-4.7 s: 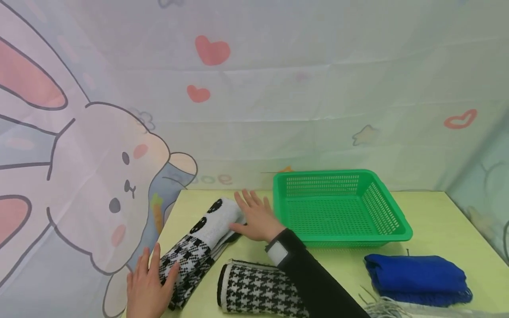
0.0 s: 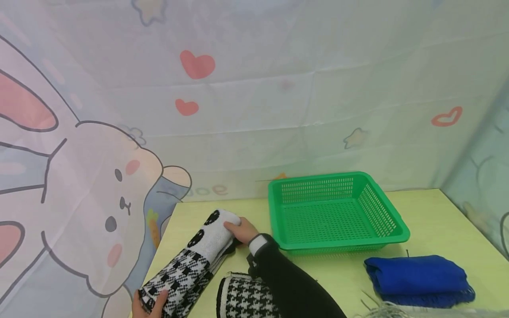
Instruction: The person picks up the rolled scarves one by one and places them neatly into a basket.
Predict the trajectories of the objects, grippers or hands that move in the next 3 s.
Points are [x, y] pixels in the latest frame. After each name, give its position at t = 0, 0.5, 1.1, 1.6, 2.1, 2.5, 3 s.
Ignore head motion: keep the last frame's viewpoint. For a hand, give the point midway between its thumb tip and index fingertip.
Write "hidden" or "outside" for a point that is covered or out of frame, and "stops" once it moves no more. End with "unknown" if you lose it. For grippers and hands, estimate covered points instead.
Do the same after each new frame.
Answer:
white and black checked scarf with oval patches: [192, 262] [191, 262] [188, 256] [190, 243] [195, 232] [204, 225] [226, 213]
right hand: [239, 218] [241, 217] [240, 212] [241, 200] [249, 192] [260, 185] [280, 179]

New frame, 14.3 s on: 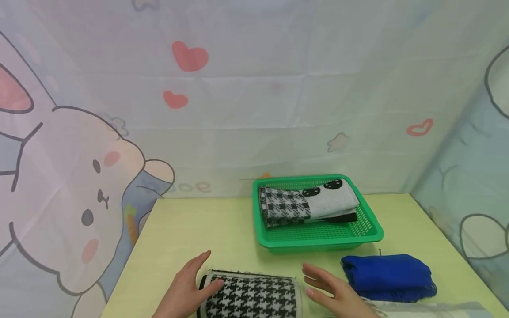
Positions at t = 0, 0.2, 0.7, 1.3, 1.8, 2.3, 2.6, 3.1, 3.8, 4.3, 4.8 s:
left hand: [227, 255] [226, 257] [224, 261] [224, 265] [226, 267] [229, 269] [231, 271] [232, 274] [233, 278] [233, 276] [237, 266]
right hand: [307, 264] [308, 265] [306, 269] [301, 272] [296, 271] [290, 270] [288, 273] [286, 279] [283, 285] [283, 281] [287, 272]

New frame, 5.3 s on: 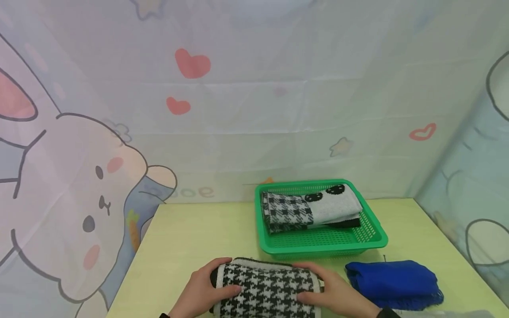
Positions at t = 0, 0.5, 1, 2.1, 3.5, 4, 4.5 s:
black and white houndstooth scarf: [267, 290] [278, 278] [286, 266] [308, 231] [318, 225] [319, 226] [320, 229]
left hand: [246, 262] [255, 247] [260, 234] [279, 209] [290, 207] [291, 209] [292, 210]
right hand: [299, 265] [310, 252] [318, 241] [336, 208] [339, 200] [340, 205] [342, 208]

